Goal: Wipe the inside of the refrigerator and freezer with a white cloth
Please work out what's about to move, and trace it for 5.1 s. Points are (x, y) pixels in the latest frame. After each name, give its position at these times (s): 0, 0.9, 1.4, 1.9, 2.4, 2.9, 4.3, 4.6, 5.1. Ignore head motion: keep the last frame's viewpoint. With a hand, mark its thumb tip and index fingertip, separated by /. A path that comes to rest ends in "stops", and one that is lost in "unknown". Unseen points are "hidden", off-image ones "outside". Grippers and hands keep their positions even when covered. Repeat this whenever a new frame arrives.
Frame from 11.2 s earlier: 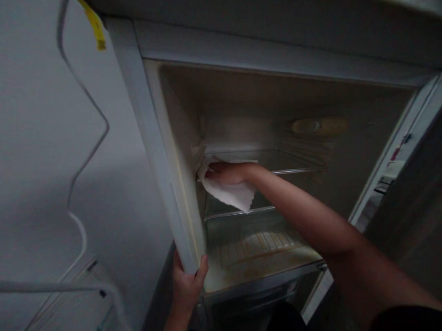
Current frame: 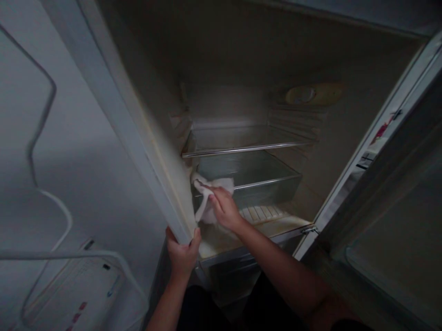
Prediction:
white cloth: (213, 196) (225, 200) (272, 182) (241, 215) (213, 208) (290, 178) (200, 210) (201, 205) (201, 220)
left hand: (198, 228)/(183, 225) (197, 228)/(180, 223) (197, 228)/(181, 223) (198, 228)/(182, 224) (199, 228)/(182, 223) (198, 228)/(180, 223) (188, 234)/(180, 224) (184, 235)/(177, 223) unknown
right hand: (209, 198)/(202, 187) (213, 223)/(216, 203) (259, 190)/(269, 183) (230, 215)/(237, 209) (208, 234)/(207, 213) (283, 183)/(289, 177) (198, 223)/(179, 218) (195, 217)/(177, 216) (194, 239)/(171, 227)

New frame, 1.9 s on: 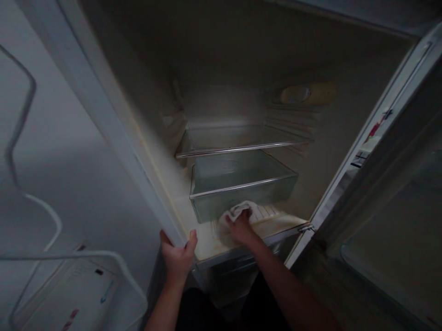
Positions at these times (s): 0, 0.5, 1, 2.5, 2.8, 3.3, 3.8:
white cloth: (238, 215) (209, 209) (287, 177) (196, 211) (196, 206) (196, 221) (207, 235)
left hand: (194, 230)/(178, 225) (195, 230)/(178, 225) (194, 230)/(175, 225) (184, 235)/(175, 226) (180, 237)/(173, 225) unknown
right hand: (226, 216)/(234, 209) (204, 235)/(203, 214) (280, 183)/(285, 177) (193, 225)/(174, 220) (191, 218)/(172, 217) (189, 242)/(166, 230) (200, 255)/(196, 237)

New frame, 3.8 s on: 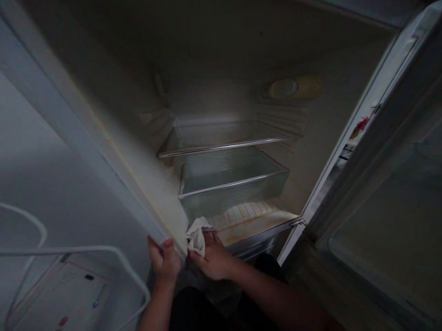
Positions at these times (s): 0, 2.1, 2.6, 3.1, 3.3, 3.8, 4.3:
white cloth: (198, 235) hidden (214, 213) (230, 206) (260, 198) (276, 234) (285, 255)
clear greenish crisper drawer: (231, 182) (231, 182) (231, 182) (231, 182) (233, 185) (243, 217) (243, 226)
left hand: (168, 240)/(162, 228) (187, 242)/(169, 243) (186, 243)/(170, 243) (187, 242)/(170, 242) (187, 242)/(170, 241) (186, 259)/(161, 247) (174, 252)/(166, 240)

